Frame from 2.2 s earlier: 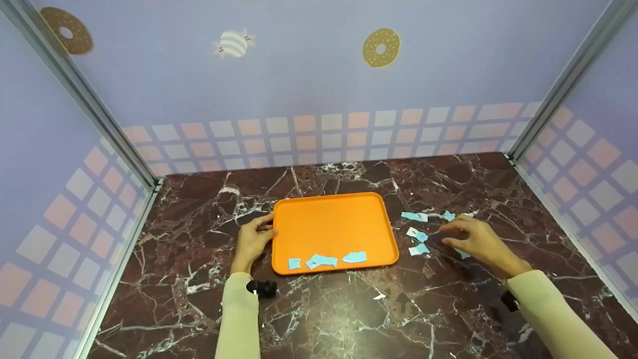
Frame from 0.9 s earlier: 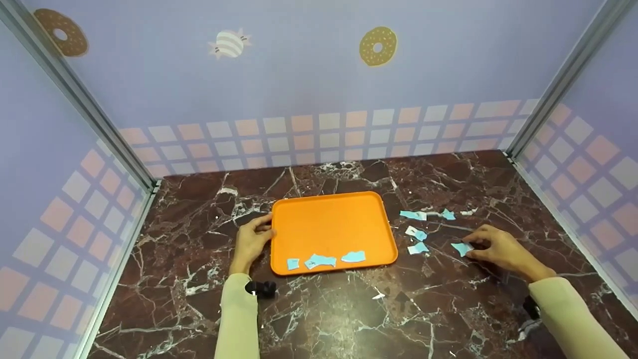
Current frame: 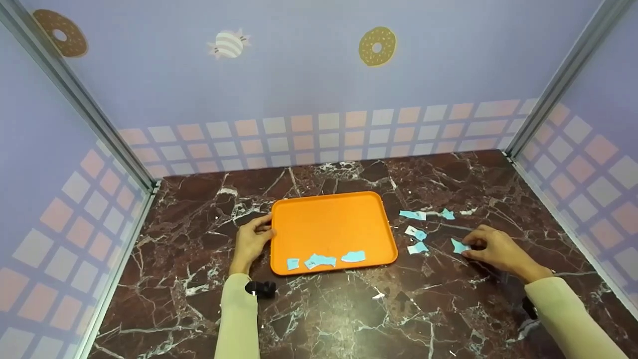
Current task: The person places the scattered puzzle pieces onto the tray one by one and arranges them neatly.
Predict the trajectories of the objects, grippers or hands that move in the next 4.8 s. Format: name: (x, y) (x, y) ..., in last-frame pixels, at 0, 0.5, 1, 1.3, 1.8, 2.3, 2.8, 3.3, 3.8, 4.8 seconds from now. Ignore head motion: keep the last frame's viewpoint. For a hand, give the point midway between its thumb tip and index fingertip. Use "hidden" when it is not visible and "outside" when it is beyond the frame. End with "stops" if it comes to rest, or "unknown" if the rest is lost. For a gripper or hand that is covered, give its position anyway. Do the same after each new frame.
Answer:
light blue pointed paper puzzle piece: (460, 246) (458, 246) (454, 242) (450, 241) (433, 239) (415, 240) (397, 243) (382, 247) (378, 251) (380, 253)
right hand: (457, 245) (456, 246) (452, 241) (446, 239) (429, 238) (411, 238) (392, 240) (380, 244) (375, 247) (387, 239)

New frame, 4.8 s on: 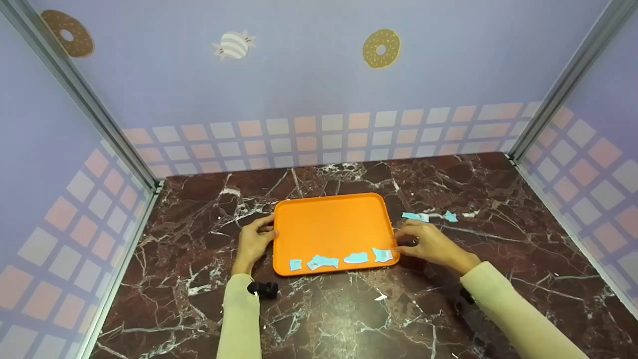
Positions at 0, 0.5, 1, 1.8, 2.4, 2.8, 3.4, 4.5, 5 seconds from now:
small blue and white rectangular puzzle piece: (419, 251) (419, 251) (418, 250) (419, 252) (419, 252) (419, 252) (415, 244) (383, 234) (361, 236)
right hand: (390, 241) (409, 238) (419, 243) (420, 246) (421, 248) (422, 248) (419, 242) (387, 231) (364, 231)

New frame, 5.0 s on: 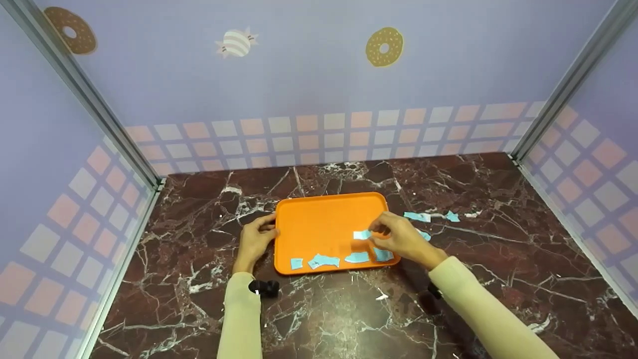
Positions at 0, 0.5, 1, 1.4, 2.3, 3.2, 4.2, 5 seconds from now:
small blue and white rectangular puzzle piece: (363, 235) (337, 239) (320, 239) (310, 241) (297, 248) stops
right hand: (366, 231) (341, 236) (325, 236) (315, 238) (302, 243) (298, 247) (326, 232) (383, 217)

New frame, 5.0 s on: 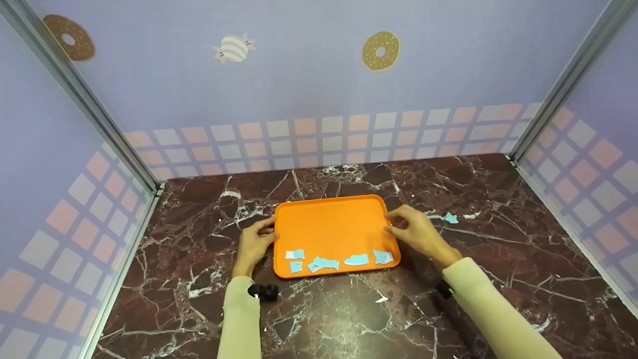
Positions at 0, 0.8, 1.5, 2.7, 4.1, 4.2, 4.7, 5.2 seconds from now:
blue and white puzzle piece with black mark: (418, 237) (418, 237) (418, 237) (417, 235) (374, 231) (370, 231) (352, 234) (338, 239)
right hand: (381, 220) (417, 226) (420, 233) (420, 234) (377, 229) (373, 230) (355, 232) (340, 237)

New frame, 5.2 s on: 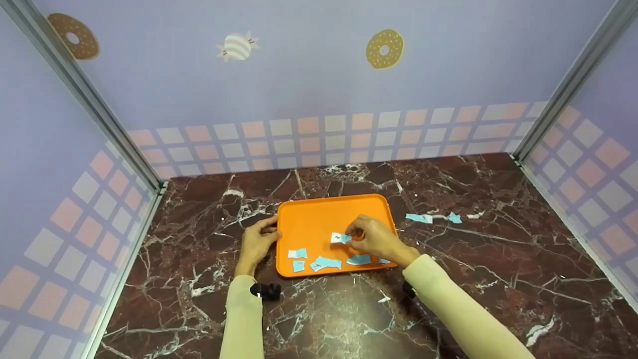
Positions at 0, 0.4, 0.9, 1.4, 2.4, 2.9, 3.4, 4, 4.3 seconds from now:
blue and white puzzle piece with black mark: (341, 238) (332, 242) (325, 247) stops
right hand: (343, 236) (334, 239) (326, 242) (323, 245) (331, 240) (354, 231) (384, 220) (413, 210) (420, 212)

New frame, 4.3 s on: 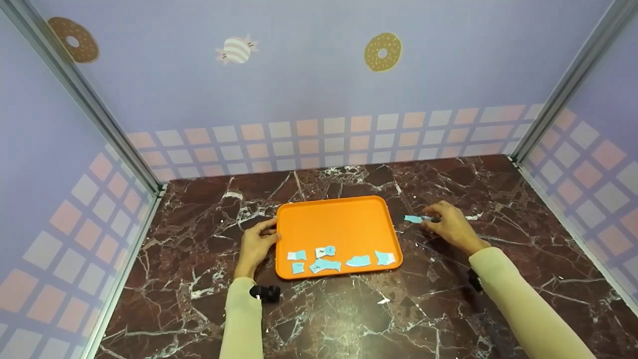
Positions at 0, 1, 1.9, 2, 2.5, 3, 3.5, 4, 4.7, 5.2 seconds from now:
long blue and white puzzle piece: (417, 219) (415, 222) (403, 215) (397, 217) (369, 232) (351, 250) (346, 256) (340, 257) (336, 258) (338, 252)
right hand: (419, 213) (421, 222) (410, 217) (403, 219) (377, 231) (359, 247) (354, 252) (347, 254) (344, 254) (346, 249)

